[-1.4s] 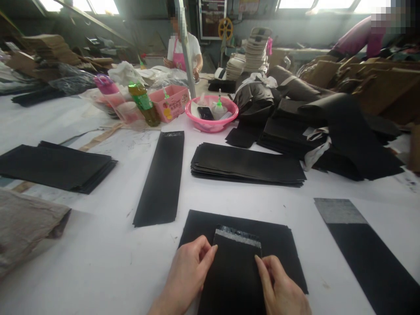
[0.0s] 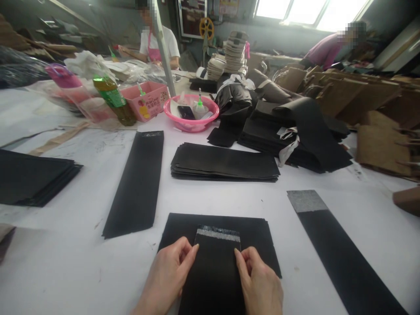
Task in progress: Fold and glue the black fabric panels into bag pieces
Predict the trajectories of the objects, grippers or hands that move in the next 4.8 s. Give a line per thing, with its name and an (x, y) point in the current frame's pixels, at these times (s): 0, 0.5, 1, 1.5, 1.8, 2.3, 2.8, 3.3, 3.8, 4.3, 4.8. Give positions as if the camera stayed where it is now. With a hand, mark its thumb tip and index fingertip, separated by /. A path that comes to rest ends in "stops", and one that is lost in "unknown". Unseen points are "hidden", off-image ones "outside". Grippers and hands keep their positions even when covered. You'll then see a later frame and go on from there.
black fabric strip with glued end: (214, 273) (213, 271) (214, 274) (214, 280) (213, 284) (214, 295) (212, 298) (212, 301) stops
left hand: (198, 245)/(189, 265) (196, 243)/(189, 262) (195, 243)/(188, 262) (196, 245)/(189, 263) (196, 246)/(189, 262) (198, 253)/(208, 242) (203, 250)/(214, 242) (204, 237)/(214, 228) (210, 243)/(215, 239) stops
right hand: (237, 251)/(242, 268) (237, 251)/(242, 268) (237, 250)/(241, 268) (239, 250)/(242, 267) (240, 250)/(244, 267) (237, 256)/(227, 246) (231, 238)/(227, 232) (227, 236)/(224, 236) (224, 239)/(223, 241) (223, 241)/(223, 245) (226, 242)/(222, 240)

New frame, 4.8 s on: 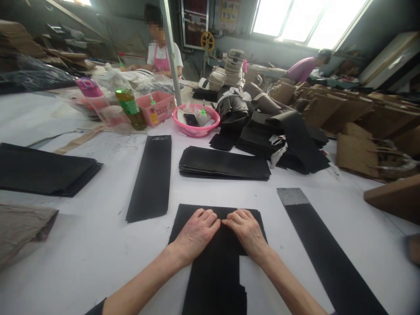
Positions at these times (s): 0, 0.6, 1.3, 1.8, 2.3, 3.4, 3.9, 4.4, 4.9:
black fabric strip with glued end: (217, 267) (217, 265) (218, 266) (218, 266) (218, 265) (216, 264) (215, 260) stops
left hand: (215, 227)/(221, 223) (217, 226)/(224, 222) (218, 228)/(228, 222) (219, 228)/(232, 221) (218, 228)/(231, 222) (208, 221)/(212, 221) (205, 220)/(206, 223) (204, 218)/(205, 223) (202, 219)/(205, 221)
right hand: (227, 225)/(224, 224) (231, 226)/(227, 226) (235, 226)/(232, 225) (239, 228)/(234, 225) (241, 226)/(237, 224) (224, 228)/(216, 219) (224, 227)/(214, 221) stops

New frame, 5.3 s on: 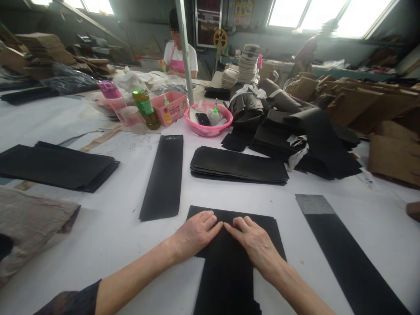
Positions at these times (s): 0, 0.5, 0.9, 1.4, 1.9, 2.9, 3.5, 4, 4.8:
black fabric strip with glued end: (227, 269) (227, 266) (228, 270) (228, 271) (227, 277) outside outside outside outside
left hand: (213, 228)/(222, 224) (212, 228)/(218, 224) (211, 225)/(219, 224) (215, 230)/(223, 224) (215, 230)/(222, 227) (242, 295)/(250, 303) outside outside outside
right hand: (238, 234)/(224, 224) (238, 235)/(225, 223) (239, 235)/(225, 224) (248, 240)/(237, 230) (242, 234)/(240, 228) (264, 298)/(254, 294) outside outside outside

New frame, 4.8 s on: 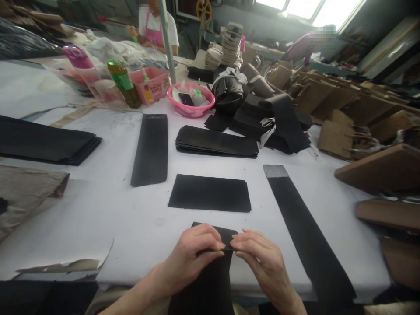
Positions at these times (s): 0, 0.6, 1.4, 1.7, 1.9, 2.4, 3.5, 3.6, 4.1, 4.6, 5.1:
black fabric strip with glued end: (211, 267) (208, 269) (210, 261) (211, 259) (211, 258) (213, 254) (220, 271) (218, 270) (216, 262) (214, 266) (213, 268)
left hand: (221, 252)/(222, 255) (219, 247)/(223, 252) (214, 236)/(211, 244) (212, 232)/(206, 243) (210, 229)/(207, 240) (215, 232)/(218, 219) (226, 272)/(236, 272) (227, 272)/(236, 271) (221, 262)/(227, 267) (218, 257)/(225, 254) (225, 249)/(226, 256)
right hand: (239, 250)/(233, 249) (234, 251)/(227, 253) (241, 245)/(235, 247) (241, 242)/(243, 251) (243, 239)/(247, 249) (247, 235)/(239, 229) (244, 275)/(239, 266) (242, 274)/(235, 270) (255, 261)/(246, 257) (239, 255)/(232, 248) (236, 255)/(229, 253)

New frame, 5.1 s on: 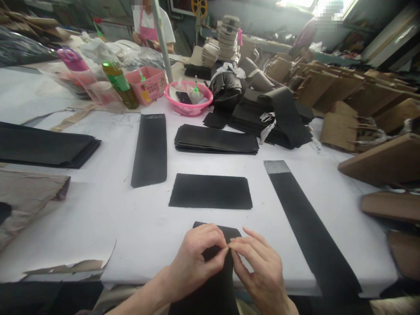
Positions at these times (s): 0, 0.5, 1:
black fabric strip with glued end: (213, 267) (212, 267) (214, 255)
left hand: (225, 248)/(226, 254) (225, 242)/(225, 249) (221, 228)/(221, 230)
right hand: (237, 253)/(230, 252) (234, 244)/(230, 243) (236, 236)/(228, 229)

